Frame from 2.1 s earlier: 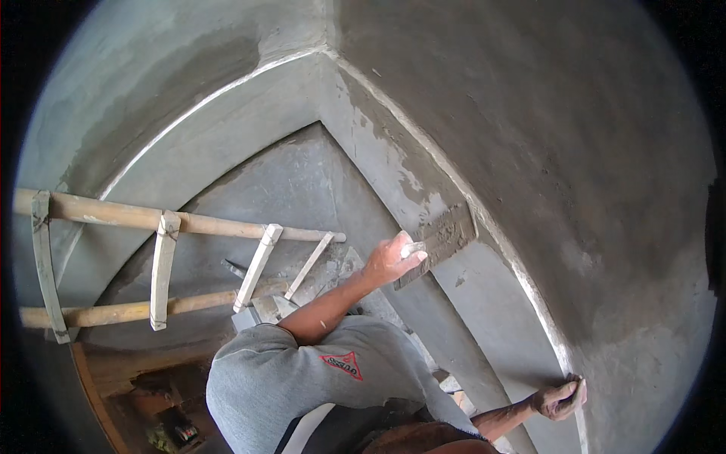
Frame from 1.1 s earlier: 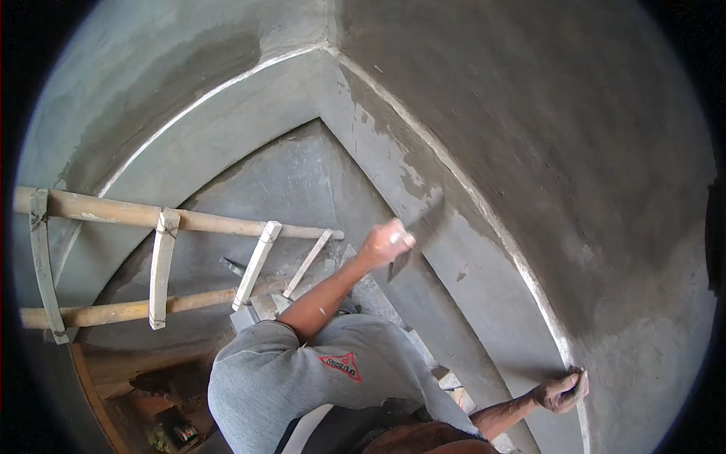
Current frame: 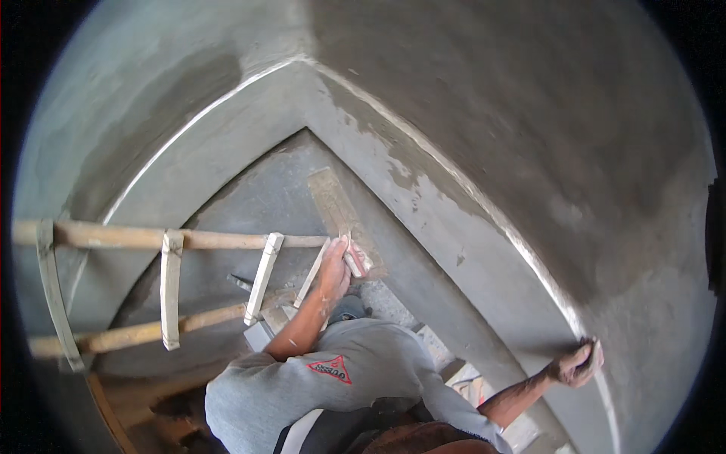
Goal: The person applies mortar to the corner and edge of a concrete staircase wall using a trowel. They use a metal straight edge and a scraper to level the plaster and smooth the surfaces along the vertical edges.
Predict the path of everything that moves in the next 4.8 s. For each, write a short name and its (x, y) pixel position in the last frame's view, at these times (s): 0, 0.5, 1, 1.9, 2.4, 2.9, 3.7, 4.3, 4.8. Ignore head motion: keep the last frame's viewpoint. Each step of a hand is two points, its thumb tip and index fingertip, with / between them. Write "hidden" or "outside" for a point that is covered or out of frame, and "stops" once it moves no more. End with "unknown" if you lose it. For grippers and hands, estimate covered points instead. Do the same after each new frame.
rectangular finishing trowel: (346, 224) (393, 243) (359, 245) (383, 267) (395, 256) (408, 300) hidden (388, 413) (413, 387)
left hand: (345, 238)/(353, 244) (395, 266)/(403, 270) (390, 255)/(403, 261) (298, 307)/(300, 309) (303, 326)/(303, 327) (302, 309)/(302, 305) (400, 281)/(395, 282) (370, 272)/(366, 273) (384, 294)/(380, 293)
right hand: (592, 349)/(599, 342) (424, 301)/(428, 289) (396, 276)/(402, 259) (392, 260)/(400, 254) (395, 248)/(403, 244) (414, 294)/(423, 297) unknown

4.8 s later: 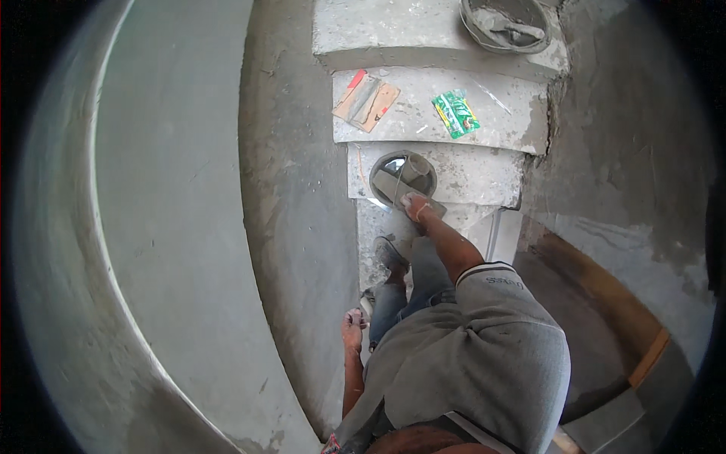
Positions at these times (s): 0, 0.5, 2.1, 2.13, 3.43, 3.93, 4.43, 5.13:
rectangular finishing trowel: (407, 195) (395, 184) stops
left hand: (357, 310)/(360, 311) (336, 295)/(338, 295) (347, 296)/(352, 297) (347, 296)/(352, 296) outside outside outside outside
right hand: (402, 202)/(406, 200) (446, 252)/(449, 252) (484, 255)/(487, 252) (477, 243)/(482, 240) (368, 260)/(367, 251) (370, 265)/(369, 256) (374, 273)/(373, 264) (383, 285)/(382, 276)

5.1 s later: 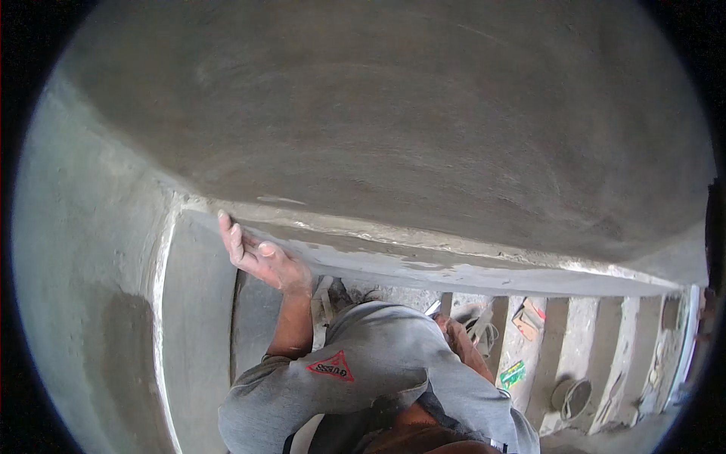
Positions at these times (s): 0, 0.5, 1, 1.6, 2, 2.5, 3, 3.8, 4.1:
left hand: (265, 246)/(242, 223) (267, 240)/(246, 210) (266, 231)/(249, 203) unknown
right hand: (430, 336)/(431, 333) (417, 333)/(418, 330) (405, 332)/(404, 327) (402, 326)/(404, 323) (409, 325)/(411, 325) (406, 321)/(410, 320) (412, 333)/(414, 330) (376, 395)/(372, 395) (358, 368)/(355, 367)

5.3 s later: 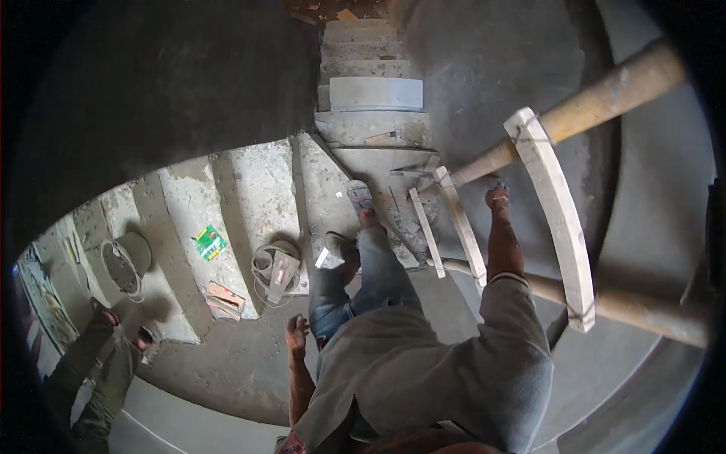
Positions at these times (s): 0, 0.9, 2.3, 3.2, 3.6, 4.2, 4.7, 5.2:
metal straight edge: (454, 175) (469, 177) (219, 375) (404, 343) (427, 345) (437, 306) (431, 295) (428, 298)
gray mortar bucket: (125, 264) (125, 264) (125, 264) (125, 264) (127, 263) (144, 304) (290, 334) (341, 343)
left hand: (299, 316)/(301, 315) (288, 308)/(289, 307) (280, 350)/(252, 320) (393, 330)/(387, 320) (427, 331)/(420, 329) (424, 311)/(407, 308) (422, 306)/(410, 305) (424, 311)/(417, 311)
right hand: (488, 193)/(496, 185) (497, 192)/(496, 194) outside (228, 340)/(233, 336) (152, 265)/(140, 266) (128, 334)/(124, 317) (263, 349)/(261, 336) (331, 353)/(326, 344)

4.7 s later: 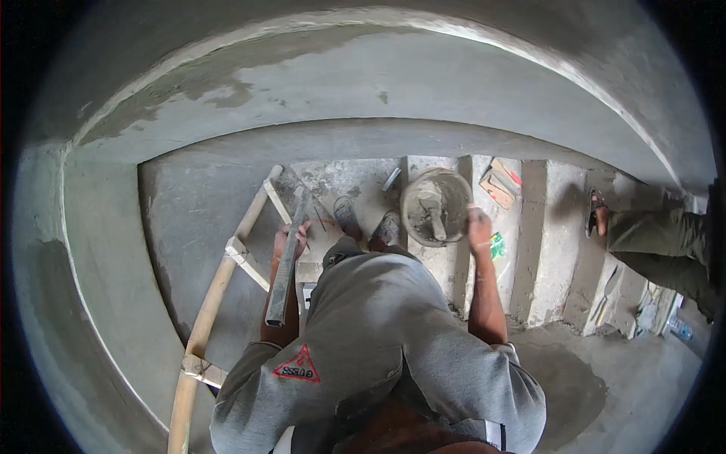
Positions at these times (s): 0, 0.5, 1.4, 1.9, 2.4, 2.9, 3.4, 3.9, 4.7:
metal straight edge: (288, 255) (290, 244) (320, 249) (313, 235) (319, 233) (320, 237) (303, 233) (284, 273) (138, 208)
gray mortar bucket: (437, 208) (379, 195) (337, 189) stops
small pointed mortar trowel: (434, 216) (434, 216) (434, 216) (336, 183) (337, 179) (335, 184) (334, 189) (314, 212) (491, 117)
left hand: (291, 228)/(304, 223) (286, 214)/(295, 218) (309, 240)/(317, 237) (313, 240)/(321, 242) (321, 246)/(328, 245) (324, 254)/(332, 255) (308, 256)/(313, 255) (317, 322)/(326, 320) (193, 199)/(190, 178)
right hand: (471, 207)/(468, 218) (393, 192)/(398, 200) (350, 192)/(353, 191) (361, 191)/(362, 190) (353, 178)/(344, 176) (351, 194)/(351, 188) (345, 173)/(350, 178) (345, 178)/(341, 191) (503, 162)/(490, 165)

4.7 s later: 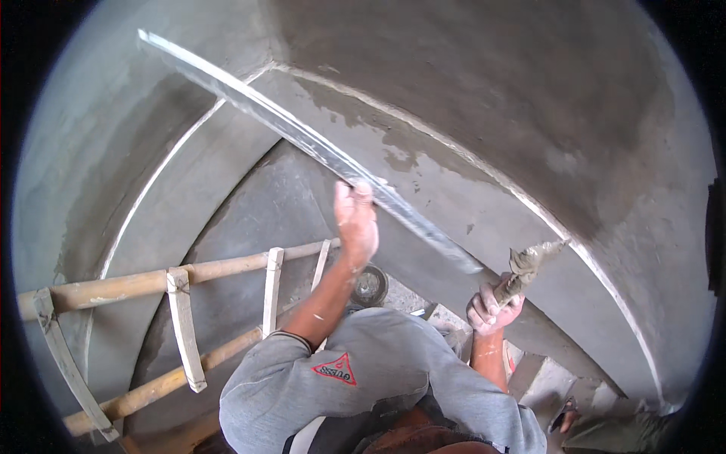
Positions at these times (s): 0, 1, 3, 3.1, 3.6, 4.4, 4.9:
metal straight edge: (323, 153) (437, 158) (442, 161) (442, 161) (437, 159) (421, 145) (415, 142)
small pointed mortar trowel: (524, 267) (528, 259) (537, 258) (537, 258) (535, 255) (532, 258) (524, 253)
left hand: (360, 184)/(360, 175) (435, 159)/(440, 158) (417, 138)/(407, 147) (418, 138)/(407, 147) (416, 138)/(405, 146) (429, 143)/(416, 150) (424, 140)/(411, 146)
right hand: (519, 293)/(512, 286) (520, 289)/(513, 277) (528, 296)/(517, 275) (528, 296)/(518, 275) (528, 290)/(519, 276) (523, 292)/(514, 264) (515, 289)/(507, 266)

